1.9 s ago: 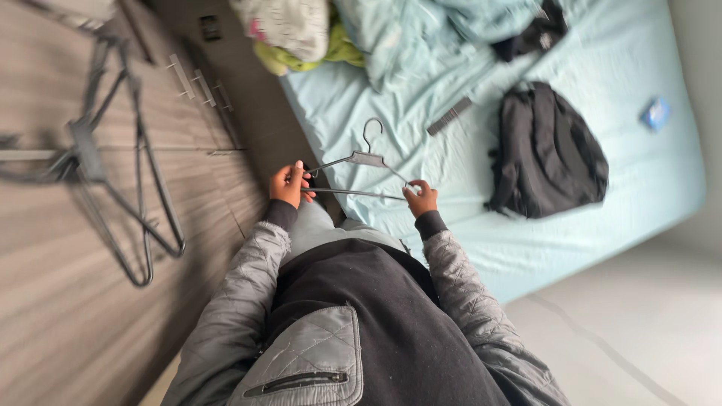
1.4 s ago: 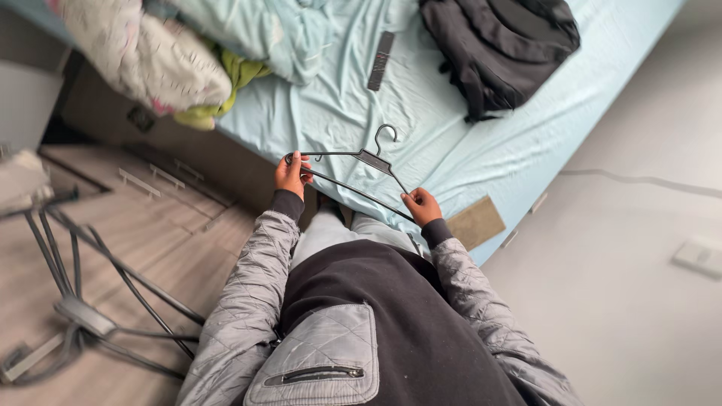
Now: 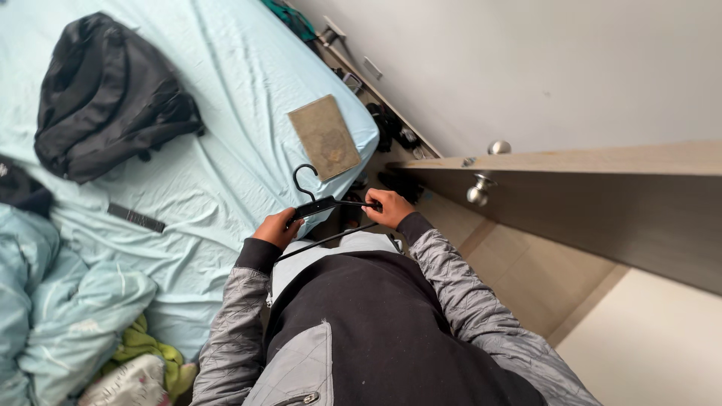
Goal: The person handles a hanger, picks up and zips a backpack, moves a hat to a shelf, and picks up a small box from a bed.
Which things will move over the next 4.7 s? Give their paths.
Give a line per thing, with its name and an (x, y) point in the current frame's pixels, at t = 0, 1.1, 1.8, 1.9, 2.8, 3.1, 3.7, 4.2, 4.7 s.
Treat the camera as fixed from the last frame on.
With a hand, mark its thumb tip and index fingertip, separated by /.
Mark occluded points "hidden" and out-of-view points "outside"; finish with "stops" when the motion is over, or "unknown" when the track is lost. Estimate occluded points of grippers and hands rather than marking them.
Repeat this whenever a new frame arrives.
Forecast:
black plastic clothes hanger: (322, 217) (408, 222) (442, 205) (441, 200) (438, 189) (447, 178) stops
left hand: (302, 222)/(294, 223) (367, 203)/(378, 198) (408, 182)/(427, 181) (411, 175)/(427, 176) (398, 173)/(407, 171) (402, 182)/(412, 159) (336, 196)/(322, 180) (319, 216)/(312, 210) (260, 232)/(259, 236)
right hand: (365, 209)/(374, 206) (437, 252)/(442, 252) (461, 233)/(462, 229) (460, 226)/(461, 222) (454, 213)/(476, 196) (453, 210)/(478, 191) (426, 216)/(425, 213) (398, 209)/(395, 208) (343, 225)/(340, 225)

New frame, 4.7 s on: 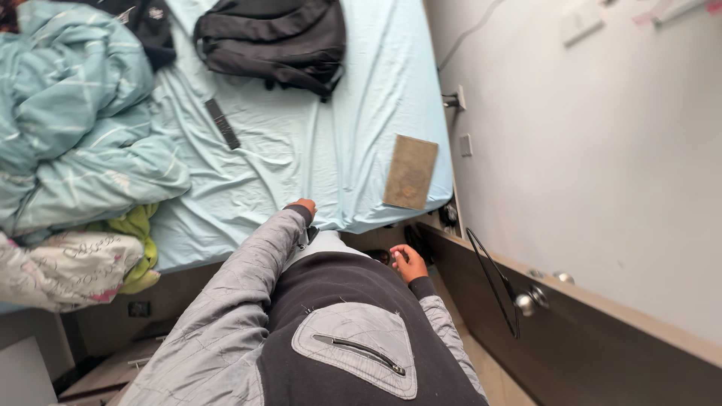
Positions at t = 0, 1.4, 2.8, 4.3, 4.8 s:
black backpack: (273, 43) (273, 43) (237, 98) (298, 154) (272, 171)
left hand: (318, 209)/(312, 211) (248, 191)/(253, 191) (242, 145)/(257, 148) (292, 149)/(300, 152) (269, 165)/(276, 163)
right hand: (395, 252)/(391, 250) (307, 136)/(302, 132) (257, 213)/(243, 215) (345, 153)/(353, 122) (387, 154)/(397, 139)

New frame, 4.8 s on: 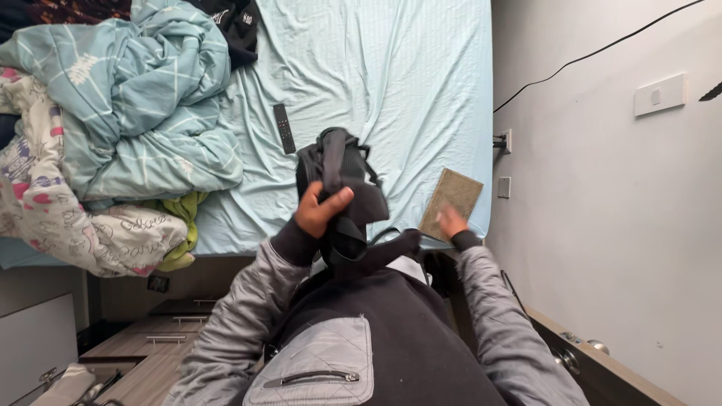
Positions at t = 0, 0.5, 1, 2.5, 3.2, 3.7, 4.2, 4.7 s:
black backpack: (341, 194) (339, 179) (335, 171) (285, 190) (300, 204) (291, 206) (302, 185) (309, 165)
left hand: (347, 191)/(350, 189) (310, 186)/(313, 173) (355, 164)/(350, 158) (268, 210)/(227, 184) (268, 211)/(248, 217) (256, 215)/(238, 222) (302, 213)/(299, 192) (319, 187)/(317, 179)
right hand: (438, 190)/(449, 176) (410, 180)/(416, 175) (343, 201)/(349, 192) (335, 206)/(338, 202) (303, 256)/(281, 247) (363, 240)/(357, 231) (337, 207)/(323, 177) (344, 188)/(339, 164)

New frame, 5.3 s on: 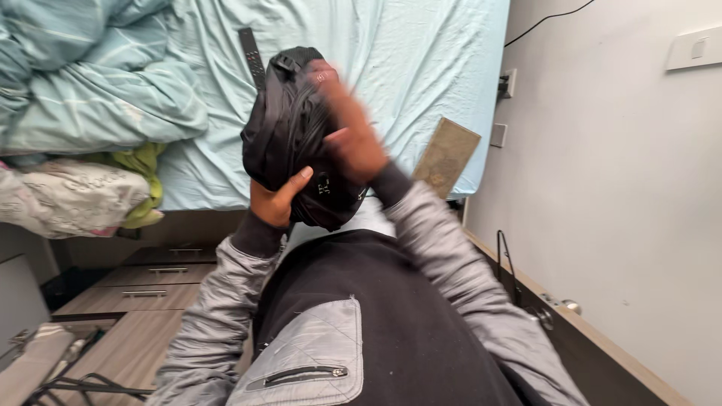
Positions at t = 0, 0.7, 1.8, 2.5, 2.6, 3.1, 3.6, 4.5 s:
black backpack: (300, 135) (296, 137) (335, 153) (346, 150) (351, 149) (371, 166) (360, 173) (274, 125)
left hand: (306, 174)/(296, 140) (303, 165)/(285, 129) (330, 174)/(326, 150) (338, 190)/(336, 182) (342, 190)/(340, 182) (343, 221)/(341, 209) (334, 209)/(333, 197) (265, 147)/(241, 125)
right hand: (332, 130)/(332, 91) (330, 141)/(319, 103) (403, 107)/(395, 107) (407, 119)/(415, 110) (413, 110)/(417, 99) (438, 111)/(434, 99) (436, 158)/(435, 157) (396, 198)/(397, 198)

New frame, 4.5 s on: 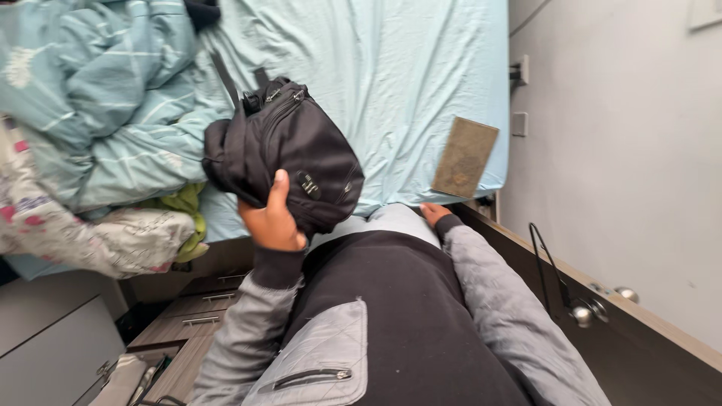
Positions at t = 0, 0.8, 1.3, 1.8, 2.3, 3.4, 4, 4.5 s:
black backpack: (288, 156) (362, 159) (392, 177) (480, 255) (528, 296) (542, 293) (531, 344) outside
wooden door with round metal knobs: (626, 350) (626, 350) (626, 350) (626, 350) (626, 350) outside outside outside
left hand: (282, 176)/(260, 160) (379, 195)/(364, 173) (402, 221)/(406, 211) (470, 301)/(508, 279) (506, 300)/(522, 289) (521, 285)/(529, 290) (508, 344)/(513, 350) (608, 399)/outside
right hand: (416, 204)/(417, 204) (375, 223)/(389, 183) (400, 216)/(410, 198) (473, 298)/(471, 283) (571, 309)/(588, 296) (542, 326)/(561, 328) (481, 363)/(493, 372) (453, 381)/(460, 389)

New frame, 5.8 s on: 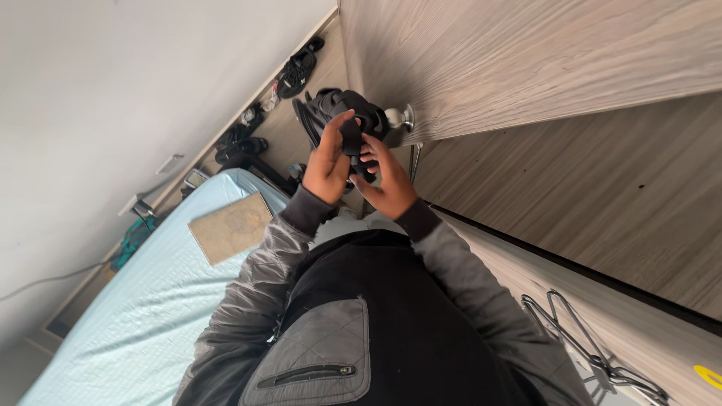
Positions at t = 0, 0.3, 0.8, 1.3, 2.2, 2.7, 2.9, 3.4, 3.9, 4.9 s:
black backpack: (342, 130) (341, 131) (336, 147) (354, 157) (365, 150) (366, 142) (364, 143) (367, 149) (366, 146) (358, 129)
left hand: (340, 159)/(350, 110) (360, 160)/(364, 116) (347, 160)/(356, 121) (353, 143)/(348, 101) (372, 121)/(378, 105) (377, 112)/(392, 101) (370, 115)/(389, 104) (367, 122)/(386, 108) (366, 125)/(390, 103) (373, 158)/(368, 138)
right hand: (354, 179)/(362, 137) (357, 160)/(365, 129) (356, 162)/(362, 149) (371, 159)/(371, 147) (381, 156)/(383, 147) (382, 150)/(386, 134) (382, 147)/(384, 137) (386, 146)/(385, 136) (384, 148)/(392, 137) (425, 149)/(427, 148)

